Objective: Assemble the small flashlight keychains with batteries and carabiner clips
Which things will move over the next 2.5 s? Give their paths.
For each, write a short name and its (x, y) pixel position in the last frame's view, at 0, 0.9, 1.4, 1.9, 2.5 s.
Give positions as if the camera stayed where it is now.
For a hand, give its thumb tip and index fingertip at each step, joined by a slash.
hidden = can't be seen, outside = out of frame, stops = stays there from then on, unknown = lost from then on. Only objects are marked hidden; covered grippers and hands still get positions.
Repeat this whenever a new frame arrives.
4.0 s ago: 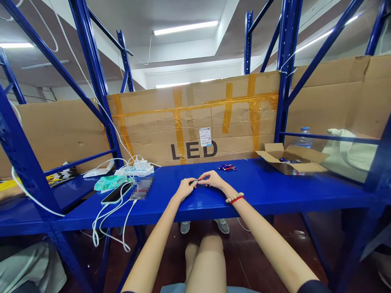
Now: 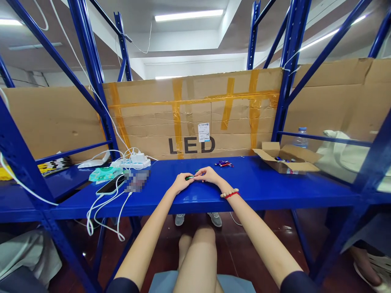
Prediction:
left hand: (194, 179)/(196, 178) (191, 174)/(193, 175) (191, 172)/(190, 171) (192, 174)/(190, 171) (194, 177)/(193, 167)

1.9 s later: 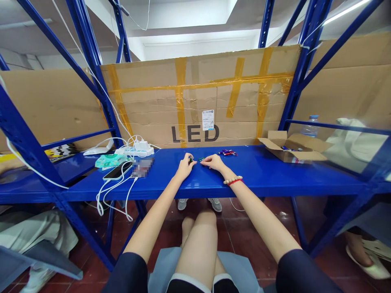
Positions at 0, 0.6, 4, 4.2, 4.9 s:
small green flashlight body: (191, 160) (192, 161) (198, 166) (198, 166) (193, 160)

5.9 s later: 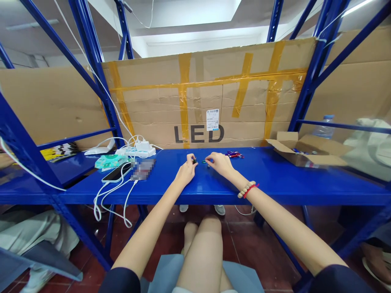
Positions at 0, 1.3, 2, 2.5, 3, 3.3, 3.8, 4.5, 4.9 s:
left hand: (196, 163)/(196, 158) (194, 163)/(197, 163) (199, 165)/(198, 162) (198, 164)/(199, 160) (197, 166)/(199, 163) (197, 167)/(201, 164) (198, 166)/(200, 164) (195, 165)/(199, 164) (192, 166)/(198, 166)
right hand: (207, 159)/(206, 160) (205, 167)/(206, 170) (205, 167)/(205, 168) (203, 158)/(201, 159) (203, 162)/(200, 162) (203, 163)/(201, 164) (202, 166)/(200, 165) (203, 165)/(202, 165) (205, 168)/(203, 167)

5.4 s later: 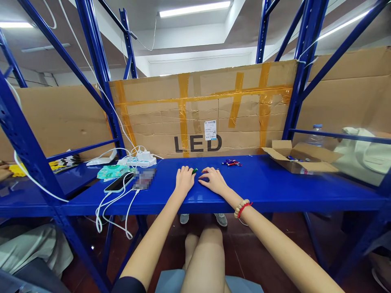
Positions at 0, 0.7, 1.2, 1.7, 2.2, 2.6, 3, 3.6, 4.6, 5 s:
left hand: (194, 173)/(193, 172) (199, 174)/(199, 169) (197, 173)/(198, 171) (197, 173)/(197, 170) (201, 176)/(201, 172) (200, 174)/(199, 170) (201, 176)/(200, 173) (202, 177)/(203, 173) (200, 176)/(201, 172) (198, 175)/(201, 173)
right hand: (200, 180)/(199, 180) (202, 180)/(201, 181) (206, 173)/(203, 172) (205, 180)/(206, 180) (208, 178)/(209, 180) (209, 177)/(206, 178) (207, 178)/(208, 178) (205, 172)/(204, 172) (202, 176)/(202, 173) (205, 173)/(203, 173)

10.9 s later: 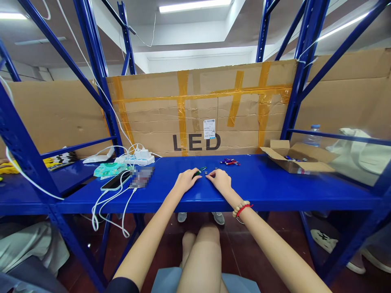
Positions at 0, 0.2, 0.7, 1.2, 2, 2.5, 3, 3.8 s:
left hand: (201, 176)/(199, 173) (200, 176)/(199, 174) (200, 177)/(201, 174) (200, 175)/(200, 174) (199, 174)/(198, 174) (200, 175)/(199, 174) (200, 177)/(201, 176) (201, 181)/(204, 180)
right hand: (208, 176)/(209, 176) (205, 176)/(206, 176) (202, 173)/(201, 173) (207, 168)/(205, 167) (207, 172)/(206, 174) (209, 174)/(209, 174) (205, 171)/(204, 172) (204, 180)/(207, 182)

